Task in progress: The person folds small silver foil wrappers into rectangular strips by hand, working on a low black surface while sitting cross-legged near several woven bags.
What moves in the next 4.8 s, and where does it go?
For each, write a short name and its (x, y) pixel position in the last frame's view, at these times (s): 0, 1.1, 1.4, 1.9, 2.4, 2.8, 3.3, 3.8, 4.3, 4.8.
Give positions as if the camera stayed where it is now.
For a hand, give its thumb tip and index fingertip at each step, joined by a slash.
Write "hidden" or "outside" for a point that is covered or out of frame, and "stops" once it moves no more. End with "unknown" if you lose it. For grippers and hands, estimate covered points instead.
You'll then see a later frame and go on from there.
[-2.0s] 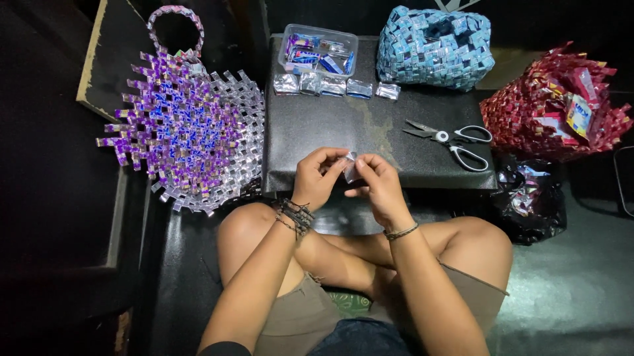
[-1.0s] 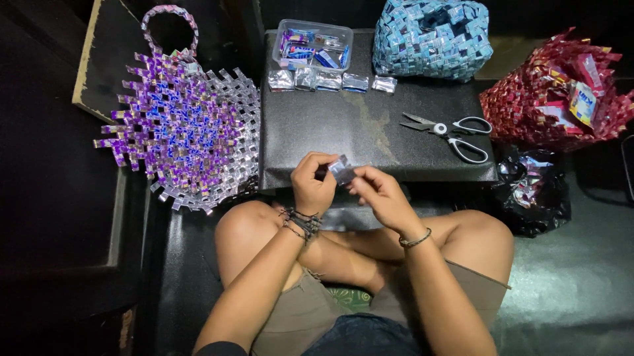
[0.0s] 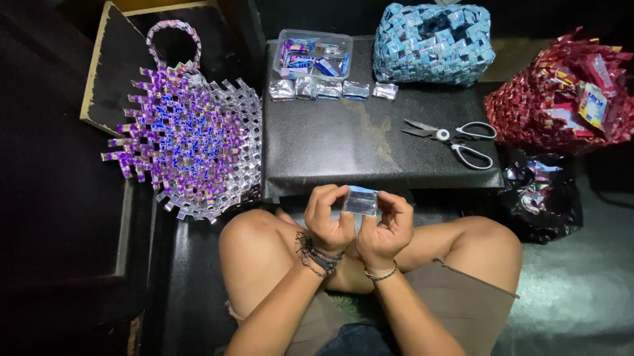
small silver foil wrapper: (361, 201) (372, 235) (369, 235) (365, 215) (363, 223) (368, 227) (363, 231) (367, 228) (349, 186) (340, 174)
left hand: (345, 201)/(350, 186) (356, 238)/(358, 233) (352, 237)/(349, 226) (349, 211)/(347, 218) (356, 219)/(352, 225) (360, 227)/(348, 228) (346, 215)/(348, 226) (360, 226)/(351, 229) (351, 194)/(349, 182) (335, 172)/(338, 180)
right hand: (369, 202)/(381, 193) (383, 247)/(383, 237) (399, 255)/(389, 242) (390, 219)/(380, 207) (380, 228)/(372, 226) (384, 232)/(391, 232) (384, 237)/(373, 231) (384, 228)/(389, 240) (363, 182)/(372, 170) (344, 172)/(343, 173)

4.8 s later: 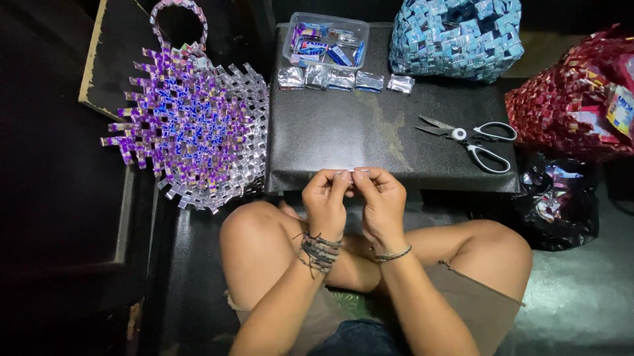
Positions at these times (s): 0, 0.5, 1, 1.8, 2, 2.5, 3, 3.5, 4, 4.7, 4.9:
small silver foil wrapper: (351, 173) (351, 175) (353, 152) (352, 154) (353, 157) (358, 163) (363, 169) (361, 171) (365, 174) (360, 172) (357, 173)
left hand: (346, 171)/(349, 179) (335, 169)/(345, 171) (333, 140)/(346, 156) (347, 157)/(345, 157) (347, 159)/(345, 155) (344, 164)/(350, 158) (346, 170)/(353, 165) (346, 172)/(354, 167) (358, 172)/(361, 175) (357, 174)/(360, 171) (345, 163)/(354, 170)
right hand: (356, 171)/(355, 172) (367, 166)/(357, 171) (372, 152)/(369, 146) (357, 159)/(359, 156) (359, 158)/(360, 155) (370, 164)/(366, 155) (377, 167)/(371, 162) (376, 169)/(371, 170) (376, 169)/(370, 168) (367, 166)/(365, 168) (370, 164)/(367, 167)

